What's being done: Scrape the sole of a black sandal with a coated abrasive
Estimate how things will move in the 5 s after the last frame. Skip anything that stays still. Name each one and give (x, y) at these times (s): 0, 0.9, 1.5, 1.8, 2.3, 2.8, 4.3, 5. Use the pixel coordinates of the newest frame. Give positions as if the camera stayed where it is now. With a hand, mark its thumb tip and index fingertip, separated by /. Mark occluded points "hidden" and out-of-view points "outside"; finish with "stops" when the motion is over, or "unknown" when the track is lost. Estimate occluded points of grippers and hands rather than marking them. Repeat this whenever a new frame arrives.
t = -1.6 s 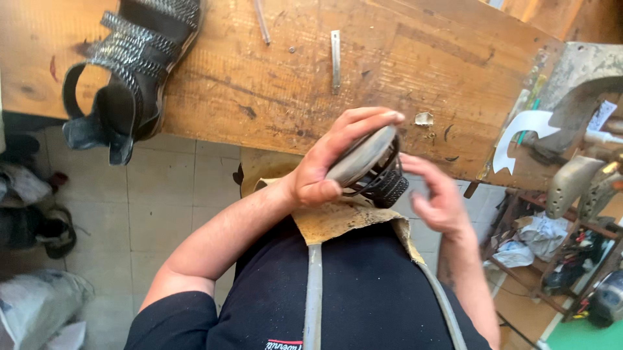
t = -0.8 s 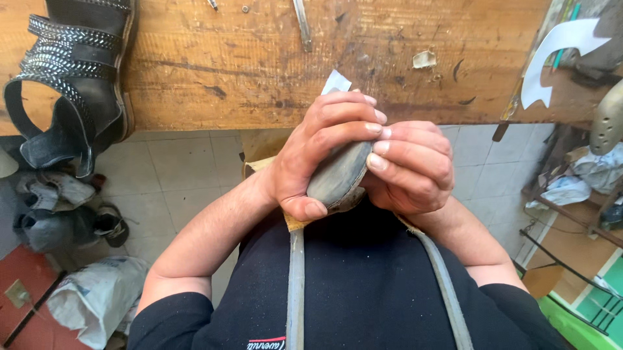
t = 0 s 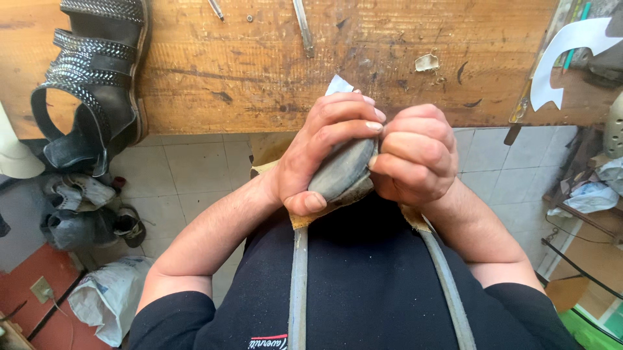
black sandal with braided straps: (346, 170) (364, 155) (369, 137) (383, 135) (386, 141) (390, 136) (390, 145) (387, 149)
left hand: (316, 202)/(372, 134) (350, 178)/(390, 120) (386, 178)/(374, 127) (381, 147)/(382, 137) (379, 128)/(325, 161) (384, 145)/(366, 172) (402, 202)/(390, 173) (394, 176)/(377, 182)
right hand: (375, 158)/(375, 162) (383, 153)/(390, 154) (389, 164)/(392, 162) (397, 162)/(400, 167) (401, 172)/(408, 170) (417, 180)/(467, 145) (415, 178)/(428, 158) (408, 194)/(405, 194)

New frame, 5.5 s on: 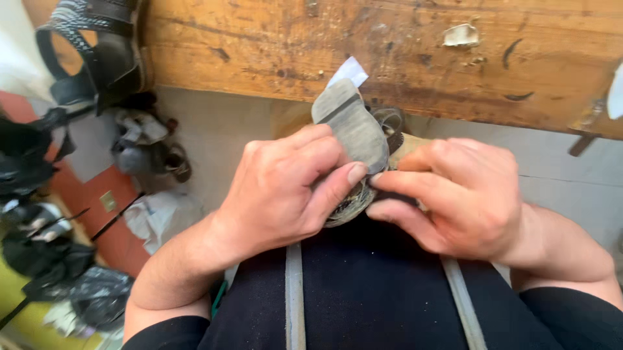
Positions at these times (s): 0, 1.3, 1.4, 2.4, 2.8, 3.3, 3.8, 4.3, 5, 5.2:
black sandal with braided straps: (356, 144) (360, 146) (368, 143) (372, 146) (360, 159) (371, 154) (364, 163) (381, 159) (370, 95) (376, 89)
left hand: (359, 167)/(321, 182) (374, 162)/(354, 165) (374, 160)/(350, 165) (382, 192)/(344, 166) (364, 181)/(343, 184) (369, 173)/(341, 174) (368, 175)/(344, 171) (388, 145)/(364, 144) (389, 36)/(392, 45) (351, 70)/(384, 54)
right hand: (375, 221)/(377, 183) (406, 217)/(402, 221) (436, 225)/(428, 237) (392, 166)/(384, 158) (388, 184)/(386, 173) (368, 188)/(382, 207) (372, 224)/(381, 229) (376, 230)/(421, 193) (380, 107)/(434, 79) (397, 85)/(450, 64)

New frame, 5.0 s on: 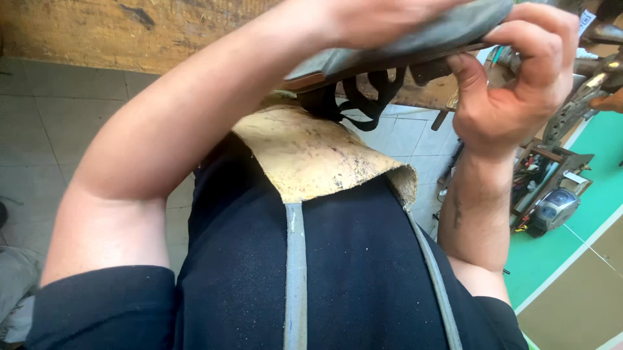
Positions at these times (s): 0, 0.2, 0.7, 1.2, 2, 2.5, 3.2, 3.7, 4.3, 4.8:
black sandal with braided straps: (394, 58) (397, 53) (389, 53) (349, 108) (358, 110) (348, 98) (354, 89) (351, 84) (361, 75) (366, 87)
left hand: (409, 1)/(393, 14) (365, 34)/(376, 25) (329, 70)/(351, 32) (323, 93)/(331, 81) (348, 109)/(355, 83) (351, 85)/(341, 79) (355, 99)/(359, 64) (351, 96)/(350, 76) (358, 80)/(369, 52) (399, 64)/(390, 71)
right hand: (453, 58)/(488, 34) (456, 39)/(493, 23) outside (472, 92)/(488, 82) (463, 90)/(482, 84) (449, 79)/(465, 77) (388, 82)/(459, 38) (386, 83)/(453, 40) (440, 66)/(456, 44) (446, 75)/(449, 68)

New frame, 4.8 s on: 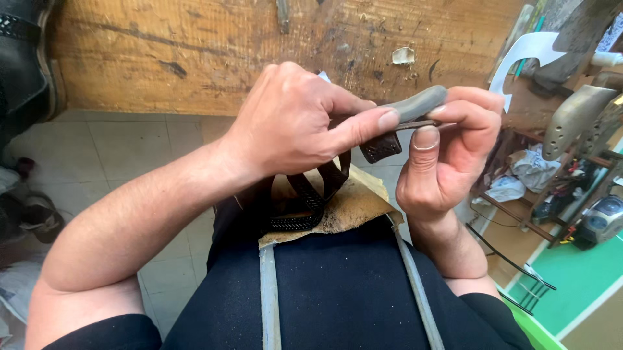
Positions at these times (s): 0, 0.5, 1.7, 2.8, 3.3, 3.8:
black sandal with braided straps: (360, 136) (339, 139) (281, 152) (248, 156) (255, 159) (232, 122)
left hand: (388, 119)/(386, 116) (332, 112)/(348, 114) (257, 146)/(290, 120) (136, 136)/(201, 132) (134, 142)/(202, 147) (98, 52)/(149, 72)
right hand: (429, 131)/(436, 119) (434, 123)/(433, 116) (383, 120)/(385, 114) (363, 127)/(367, 122) (372, 138)/(374, 129) (334, 128)/(335, 130)

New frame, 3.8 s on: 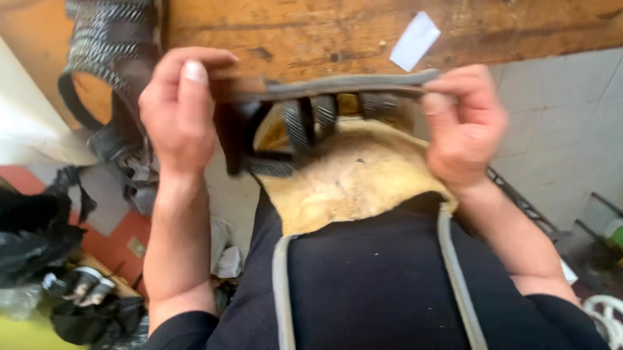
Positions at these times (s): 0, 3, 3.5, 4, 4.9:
black sandal with braided straps: (316, 107) (350, 48) (356, 60) (373, 58) (374, 59)
small piece of coated abrasive: hidden (454, 67) (394, 85) (397, 83) (398, 82)
left hand: (194, 68)/(237, 73) (421, 61)/(382, 69) (413, 60)/(386, 67) (418, 62)/(388, 70) (414, 65)/(383, 73)
right hand: (436, 90)/(438, 92) (454, 51)/(456, 62) (400, 79)/(403, 87) (407, 78)/(408, 85) (406, 78)/(404, 87)

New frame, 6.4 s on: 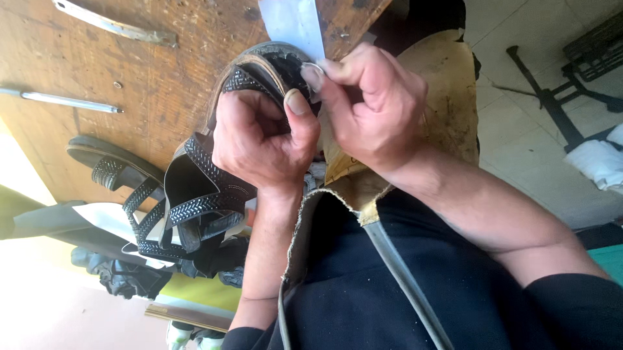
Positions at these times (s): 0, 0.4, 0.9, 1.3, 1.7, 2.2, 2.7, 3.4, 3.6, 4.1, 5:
black sandal with braided straps: (224, 144) (226, 143) (223, 139) (220, 141) (214, 139) (217, 138) (223, 138) (226, 142) (227, 142) (227, 143) (223, 159)
small piece of coated abrasive: (312, 74) (322, 83) (327, 102) (329, 95) (309, 72) (318, 89) (316, 69) (314, 70) (324, 97) (313, 80) (379, 95)
right hand: (313, 81)/(334, 85) (321, 84)/(344, 94) (325, 104)/(342, 108) (325, 97)/(339, 89) (312, 73)/(329, 79) (317, 84)/(336, 100) (317, 76)/(337, 87) (317, 79)/(337, 87) (318, 90)/(337, 97) (313, 82)/(334, 88) (373, 79)/(383, 55)

